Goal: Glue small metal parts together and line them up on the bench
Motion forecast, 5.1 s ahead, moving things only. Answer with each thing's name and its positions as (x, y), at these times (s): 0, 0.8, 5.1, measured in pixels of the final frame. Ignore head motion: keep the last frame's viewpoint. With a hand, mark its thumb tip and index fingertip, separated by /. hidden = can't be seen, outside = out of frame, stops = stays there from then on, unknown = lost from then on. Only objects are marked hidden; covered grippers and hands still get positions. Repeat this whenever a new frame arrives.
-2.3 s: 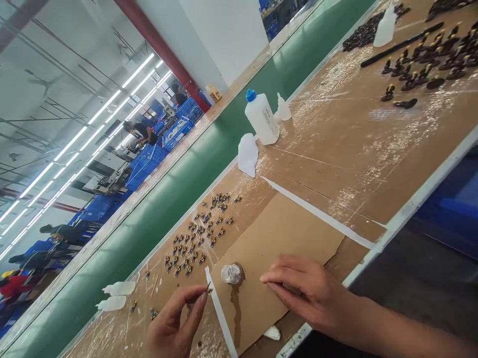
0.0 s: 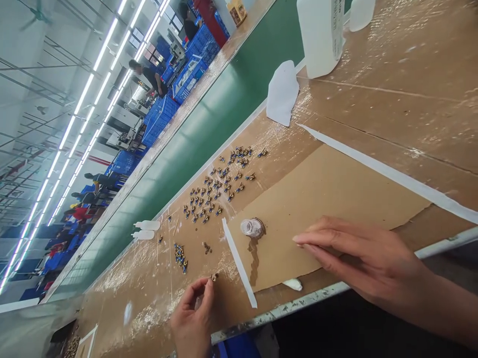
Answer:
left hand: (212, 281)/(208, 280) (214, 280)/(208, 279) (197, 261)/(202, 259)

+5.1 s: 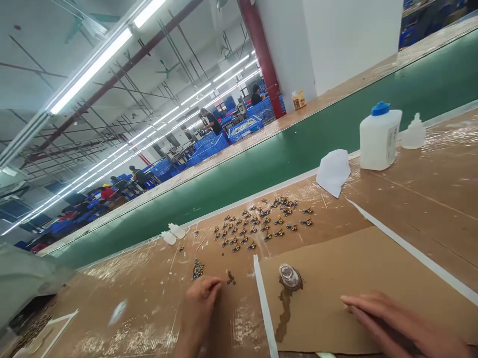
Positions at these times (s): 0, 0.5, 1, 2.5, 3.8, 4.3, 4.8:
small dark and gold metal part: hidden hidden hidden (240, 316) (243, 240) hidden hidden
left hand: (220, 284)/(223, 285) (226, 276)/(231, 278) (229, 291)/(235, 291) (233, 328)/(243, 315) (243, 239)/(240, 241) (237, 237)/(238, 238) (243, 264)/(242, 263)

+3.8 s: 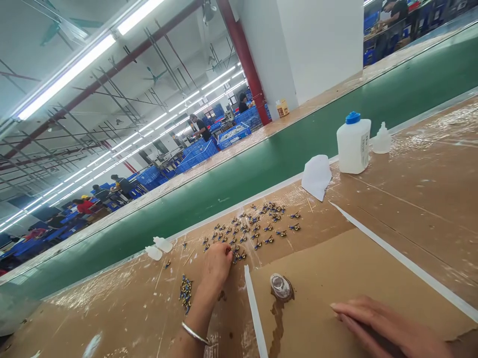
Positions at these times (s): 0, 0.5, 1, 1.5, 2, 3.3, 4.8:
small dark and gold metal part: hidden hidden (235, 280) (261, 280) (273, 275) (262, 278) (227, 332)
left hand: (233, 249)/(230, 252) (227, 248)/(228, 249) (232, 278)/(231, 277) (258, 284)/(256, 279) (272, 277)/(268, 277) (262, 283)/(254, 280) (229, 334)/(219, 335)

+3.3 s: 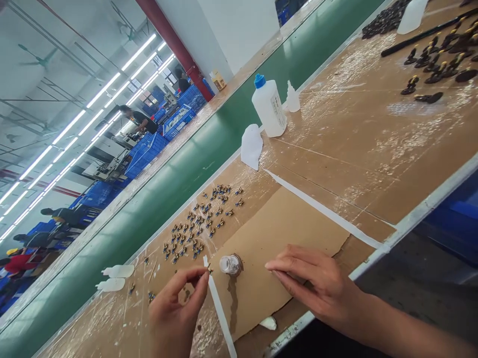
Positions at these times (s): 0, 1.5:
small dark and gold metal part: (210, 270) (197, 328)
left hand: (207, 276)/(205, 274) (195, 332)/(192, 334)

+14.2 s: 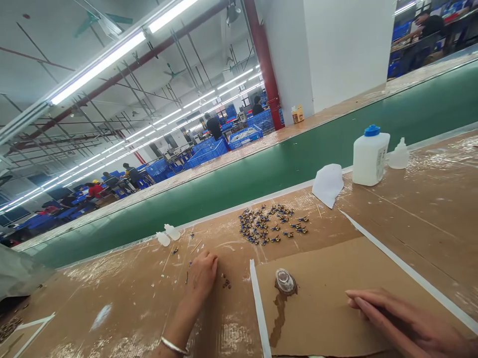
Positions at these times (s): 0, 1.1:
left hand: (216, 259)/(220, 265) (230, 323)/(241, 321)

